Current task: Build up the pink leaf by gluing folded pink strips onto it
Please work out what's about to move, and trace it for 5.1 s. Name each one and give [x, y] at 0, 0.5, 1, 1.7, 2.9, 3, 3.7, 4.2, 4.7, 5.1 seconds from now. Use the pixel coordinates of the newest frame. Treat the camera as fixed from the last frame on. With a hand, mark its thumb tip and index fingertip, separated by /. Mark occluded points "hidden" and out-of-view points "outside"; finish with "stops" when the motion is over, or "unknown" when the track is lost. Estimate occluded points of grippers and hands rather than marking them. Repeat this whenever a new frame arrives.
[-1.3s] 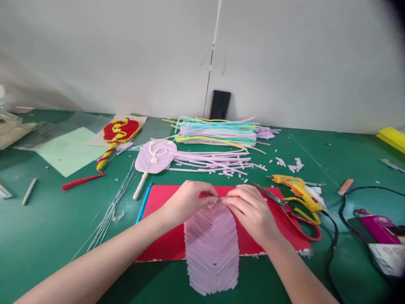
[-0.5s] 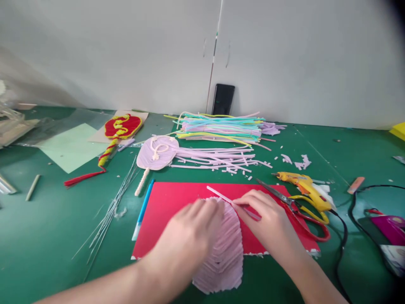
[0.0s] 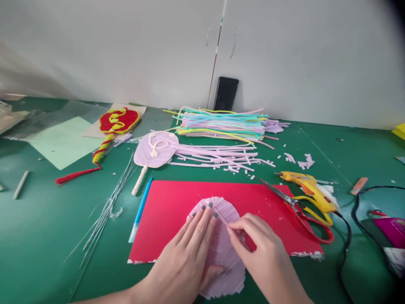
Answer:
pink pipe-cleaner strip: [234, 231] [231, 229] [234, 227] [232, 229] [226, 220] [226, 220] [228, 217] [229, 218] [231, 219] [233, 216]
left hand: [220, 266]/[218, 220] [221, 269]/[218, 220] [223, 271]/[219, 219] [222, 266]/[217, 216] [222, 258]/[217, 216] [221, 258]/[218, 215] [220, 256]/[216, 216] [218, 252]/[215, 215] stops
right hand: [234, 227]/[232, 234] [233, 228]/[228, 232] [236, 227]/[231, 229] [233, 228]/[228, 230] [227, 220]/[218, 211] [227, 219]/[218, 211] [229, 217]/[220, 212] [225, 215]/[217, 212] [226, 215]/[216, 212] [225, 212]/[216, 212]

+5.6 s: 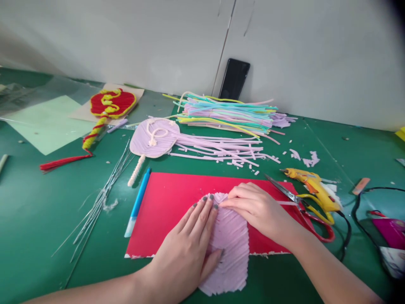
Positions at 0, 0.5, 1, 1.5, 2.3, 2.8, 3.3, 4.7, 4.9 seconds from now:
pink pipe-cleaner leaf: [221, 244] [221, 244] [221, 244] [221, 244] [221, 244] [221, 244] [221, 244] [215, 234] [216, 234]
pink pipe-cleaner strip: [283, 203] [261, 181] [222, 196] [213, 198] [232, 185] [225, 188] [237, 188] [249, 178] [249, 179]
left hand: [220, 249]/[219, 211] [220, 248]/[221, 212] [207, 215]/[212, 224] [202, 201]/[200, 218] [200, 200]/[199, 218] [203, 205]/[203, 222] [204, 206]/[205, 217] [215, 204]/[215, 191] [216, 201]/[214, 197]
right hand: [229, 206]/[219, 208] [228, 199]/[220, 205] [237, 195]/[225, 195] [219, 208]/[206, 207] [239, 198]/[235, 197] [236, 184]/[228, 185] [241, 184]/[233, 186] [249, 176]/[243, 184] [247, 178]/[241, 187]

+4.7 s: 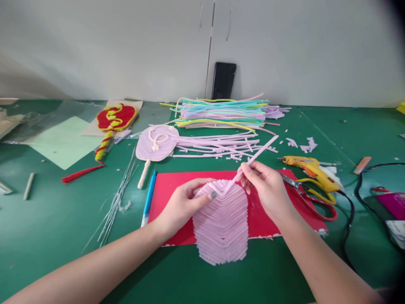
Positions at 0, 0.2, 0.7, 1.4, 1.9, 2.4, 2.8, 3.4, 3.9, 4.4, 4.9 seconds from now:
pink pipe-cleaner leaf: [221, 222] [221, 222] [220, 225] [219, 226] [218, 225] [218, 225] [217, 225] [217, 225] [217, 227] [218, 233] [217, 232]
pink pipe-cleaner strip: [244, 167] [245, 168] [249, 166] [244, 169] [247, 168] [248, 168] [245, 168] [243, 166] [239, 169] [228, 179] [228, 179]
yellow hot glue gun: [313, 169] [313, 169] [313, 169] [313, 169] [313, 169] [313, 169] [313, 169] [313, 169] [313, 169] [309, 165] [317, 157]
left hand: [216, 194]/[216, 183] [216, 191]/[216, 188] [218, 193]/[213, 189] [217, 193]/[211, 189] [217, 193]/[212, 188] [217, 192]/[212, 186] [221, 193]/[216, 190] [212, 182]/[213, 193] [213, 186]/[213, 189] [209, 192]/[212, 193] [204, 190]/[206, 185]
right hand: [244, 165]/[240, 174] [242, 167]/[239, 176] [244, 168]/[240, 177] [226, 187]/[225, 185] [226, 186]/[225, 184] [226, 186]/[225, 184] [224, 185]/[224, 185] [224, 184]/[225, 183] [256, 164]/[248, 170] [311, 167]/[313, 169] [325, 162]/[322, 164]

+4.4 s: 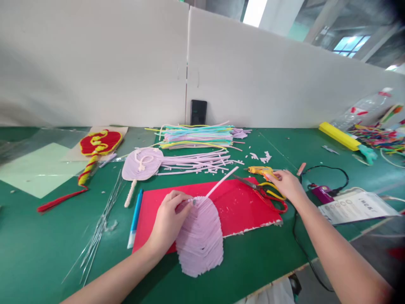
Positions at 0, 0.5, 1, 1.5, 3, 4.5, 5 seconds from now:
yellow hot glue gun: [267, 173] [270, 167] [279, 156] [231, 182] [225, 201] [226, 202] [229, 205]
left hand: [191, 202]/[194, 202] [187, 201]/[188, 197] [182, 202]/[186, 199] [186, 205]/[188, 207] [181, 231]/[192, 216] stops
right hand: [268, 174]/[271, 176] [275, 169]/[275, 171] [283, 169]/[288, 161] [227, 195]/[240, 184] [223, 212]/[228, 208] [227, 214]/[229, 211] [232, 216]/[232, 215]

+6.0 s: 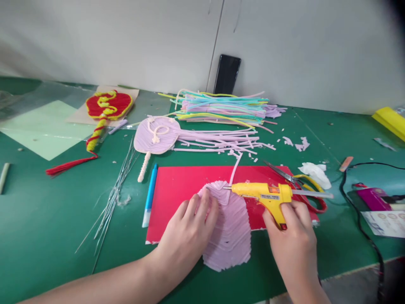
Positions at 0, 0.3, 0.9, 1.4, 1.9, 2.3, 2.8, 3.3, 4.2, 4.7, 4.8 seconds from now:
pink pipe-cleaner strip: [232, 179] [232, 179] [232, 179] [232, 179] [232, 179] [237, 179] [263, 161] [273, 156] [287, 153] [259, 162] [258, 163]
yellow hot glue gun: [268, 195] [270, 194] [275, 189] [309, 173] stops
left hand: [202, 214]/[214, 199] [203, 214]/[214, 199] [204, 214]/[214, 199] [202, 215]/[213, 198] [202, 214]/[213, 198] [209, 212]/[214, 198] [222, 192]/[225, 196] [217, 180]/[211, 173] [222, 186]/[216, 183] [227, 191]/[219, 179] [225, 191]/[219, 180]
right hand: [270, 209]/[270, 207] [271, 208]/[272, 205] [276, 204]/[279, 199] [303, 179]/[315, 182] [245, 173]/[244, 178] [234, 176]/[234, 178] [247, 158]/[246, 162] [253, 157]/[248, 164] [269, 150]/[260, 158] [247, 159]/[241, 171] [246, 160]/[241, 171]

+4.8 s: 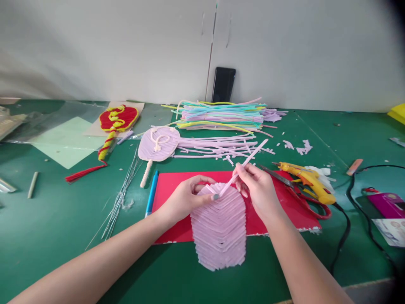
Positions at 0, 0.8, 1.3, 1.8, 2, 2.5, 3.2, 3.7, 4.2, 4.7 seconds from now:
left hand: [219, 196]/[214, 185] [217, 194]/[214, 186] [217, 191]/[214, 186] [216, 187]/[213, 186] [215, 187]/[212, 186] [215, 186]/[211, 184] [216, 191]/[211, 183] [216, 190]/[210, 184] [216, 188]/[212, 186] [215, 186]/[211, 186]
right hand: [237, 166]/[234, 177] [238, 166]/[236, 177] [239, 167]/[235, 176] [239, 166]/[235, 176] [238, 167]/[234, 176] [224, 177]/[226, 177] [223, 180]/[226, 179] [222, 181]/[224, 180] [220, 186]/[221, 185] [221, 184]/[221, 183]

